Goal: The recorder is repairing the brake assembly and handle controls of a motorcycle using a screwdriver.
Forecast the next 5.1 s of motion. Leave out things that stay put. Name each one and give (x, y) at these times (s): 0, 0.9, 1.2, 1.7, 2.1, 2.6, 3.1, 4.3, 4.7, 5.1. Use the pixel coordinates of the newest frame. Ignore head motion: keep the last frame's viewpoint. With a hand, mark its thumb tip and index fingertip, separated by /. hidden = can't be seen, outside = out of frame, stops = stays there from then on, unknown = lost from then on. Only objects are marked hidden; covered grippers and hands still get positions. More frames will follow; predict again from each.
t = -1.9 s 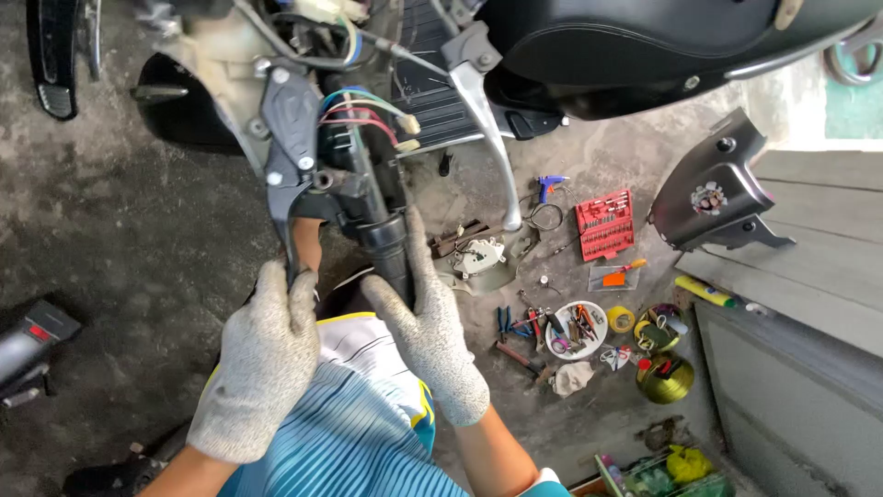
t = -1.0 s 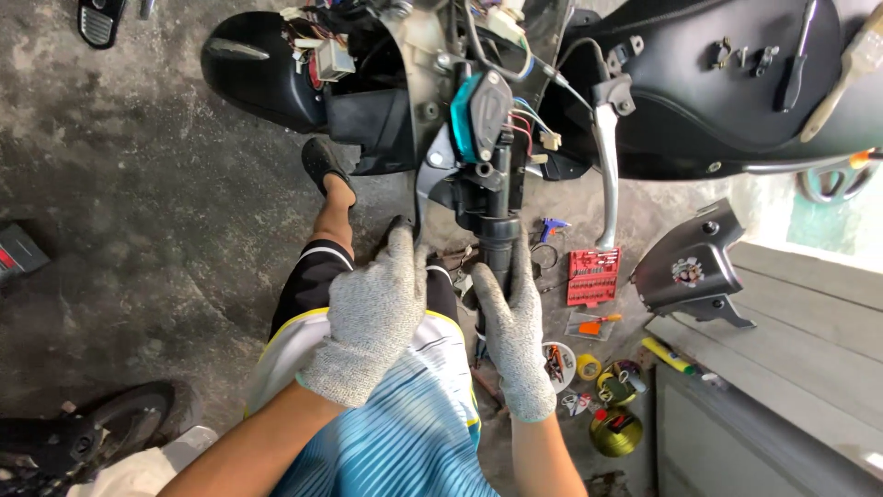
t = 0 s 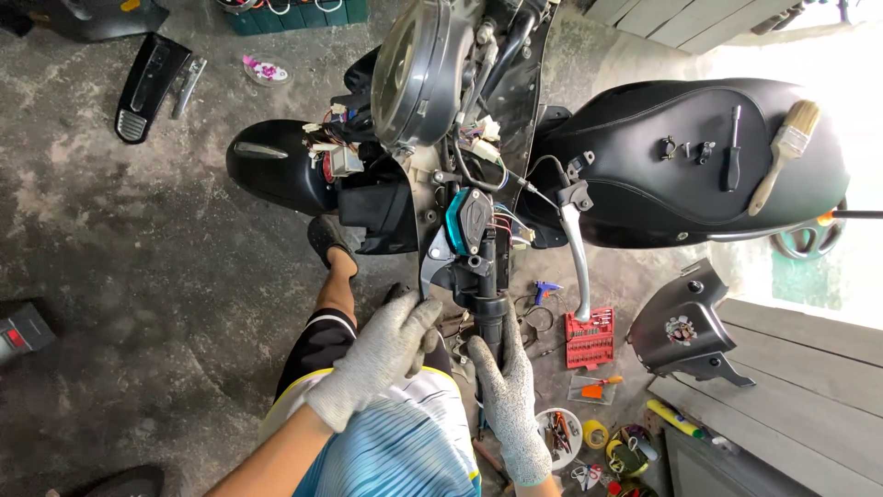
black brake lever with teal reservoir: (459, 235) (453, 229) (453, 226) (452, 224) (450, 231) (450, 238) (452, 229) (438, 223) (445, 225) (456, 225)
left hand: (438, 302)/(443, 321) (420, 329)/(429, 291) (416, 324)/(429, 290) (439, 304)/(435, 318) (445, 310)/(438, 315) (444, 314)/(441, 315) (449, 310)/(446, 316) (445, 307)/(446, 316) (450, 307)/(451, 320) (454, 309)/(450, 311)
right hand: (473, 340)/(499, 303) (469, 338)/(502, 295) (472, 337)/(505, 294) (474, 335)/(503, 290) (473, 335)/(504, 291) (475, 336)/(507, 293) (472, 335)/(503, 291) (494, 334)/(514, 291) stops

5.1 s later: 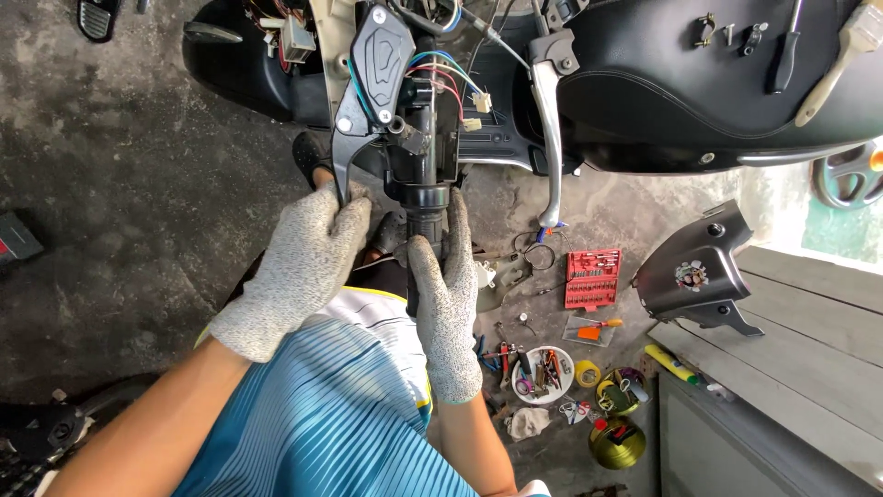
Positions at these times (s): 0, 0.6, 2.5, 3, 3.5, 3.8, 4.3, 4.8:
black brake lever with teal reservoir: (370, 91) (390, 92) hidden hidden (435, 176) (424, 61) (260, 8) outside

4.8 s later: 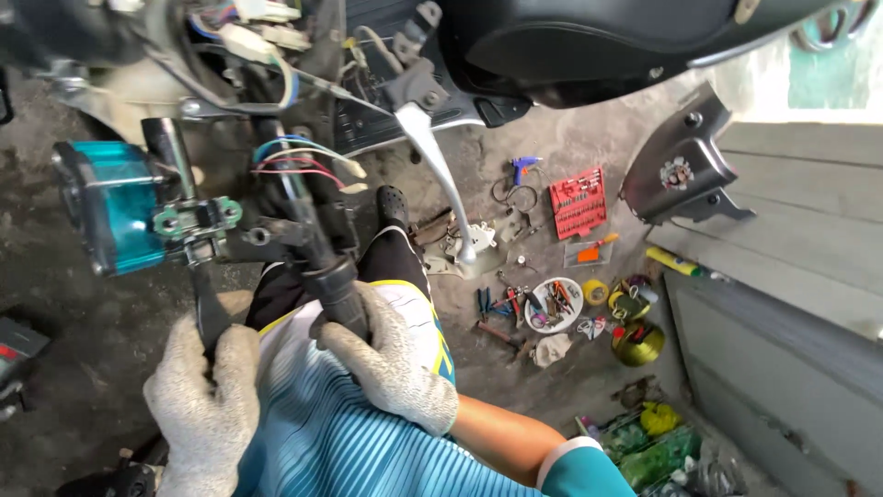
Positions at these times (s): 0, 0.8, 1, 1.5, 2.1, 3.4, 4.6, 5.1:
black brake lever with teal reservoir: (155, 218) (219, 215) (244, 222) (255, 217) (257, 219) (283, 196) (312, 232) (301, 211)
left hand: (240, 329)/(236, 303) (264, 318)/(241, 290) (266, 312)/(246, 294) (266, 310)/(247, 296) (257, 303)/(257, 289) (272, 273)/(249, 289) (295, 327)/(309, 321) (259, 199)/(258, 202)
right hand: (325, 332)/(322, 313) (315, 340)/(314, 316) (316, 342)/(317, 312) (326, 343)/(325, 306) (318, 347)/(319, 308) (343, 339)/(343, 309) (312, 224)/(317, 158) (334, 302)/(337, 292)

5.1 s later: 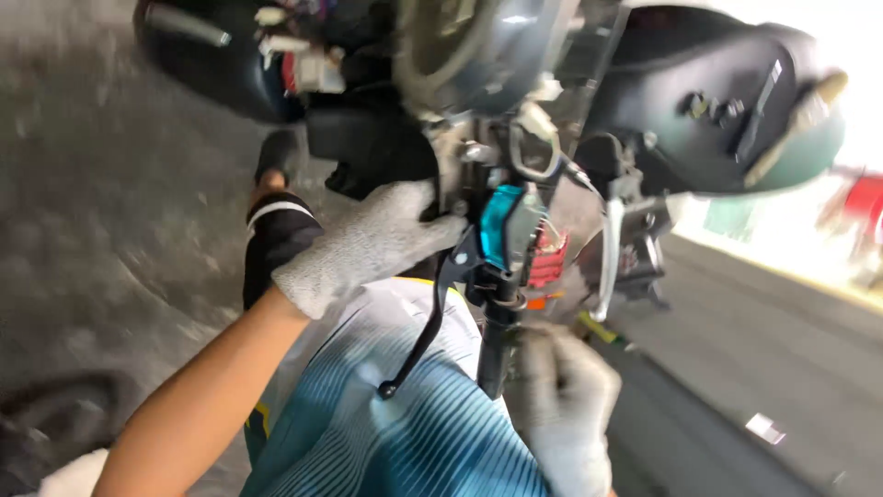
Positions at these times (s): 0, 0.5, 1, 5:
black brake lever with teal reservoir: (490, 242) (548, 296) outside hidden
left hand: (461, 224)/(437, 221) (442, 330)/(420, 335) (424, 351)/(428, 330) unknown
right hand: (541, 335)/(532, 324) (428, 365)/(424, 355) outside/(504, 477) (430, 100)/(434, 92)

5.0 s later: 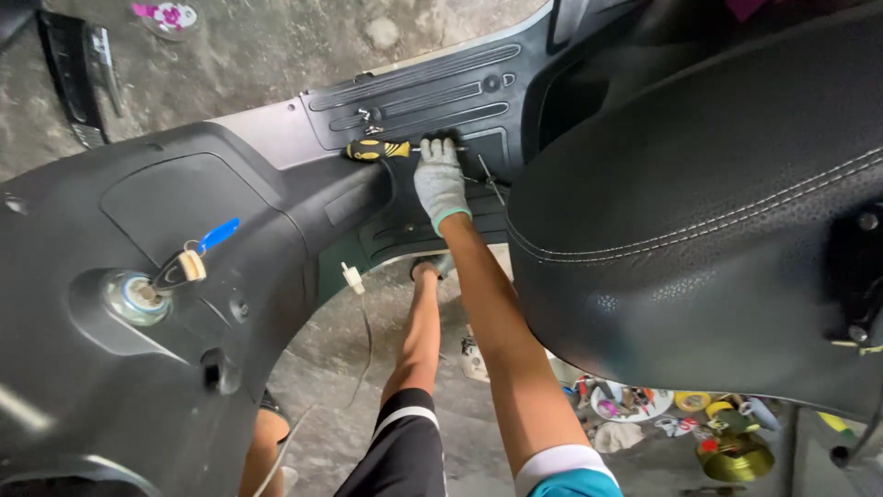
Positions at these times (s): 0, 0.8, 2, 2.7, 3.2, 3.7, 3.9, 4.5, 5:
yellow and black screwdriver: (400, 149) (505, 307) hidden hidden hidden hidden outside outside outside
right hand: (423, 165)/(429, 149) (506, 376)/(524, 340) outside outside outside outside outside outside outside

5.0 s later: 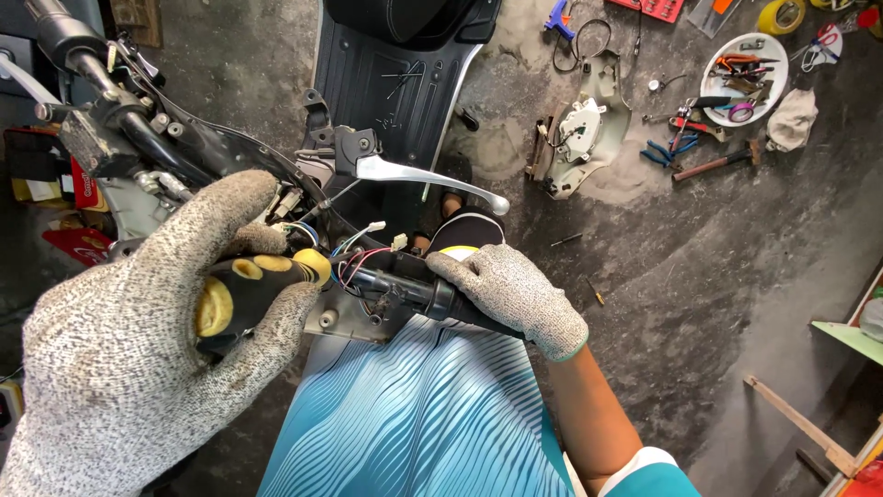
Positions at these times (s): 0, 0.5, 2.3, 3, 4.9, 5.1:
yellow and black screwdriver: (287, 276) (301, 282) hidden (258, 312) hidden (187, 340)
left hand: (316, 312)/(266, 192) (326, 329)/(294, 208) unknown
right hand: (467, 280)/(430, 257) (465, 278)/(426, 256) (447, 291)/(398, 266) (440, 298)/(397, 267) (452, 359)/(455, 340) (401, 361)/(412, 341)

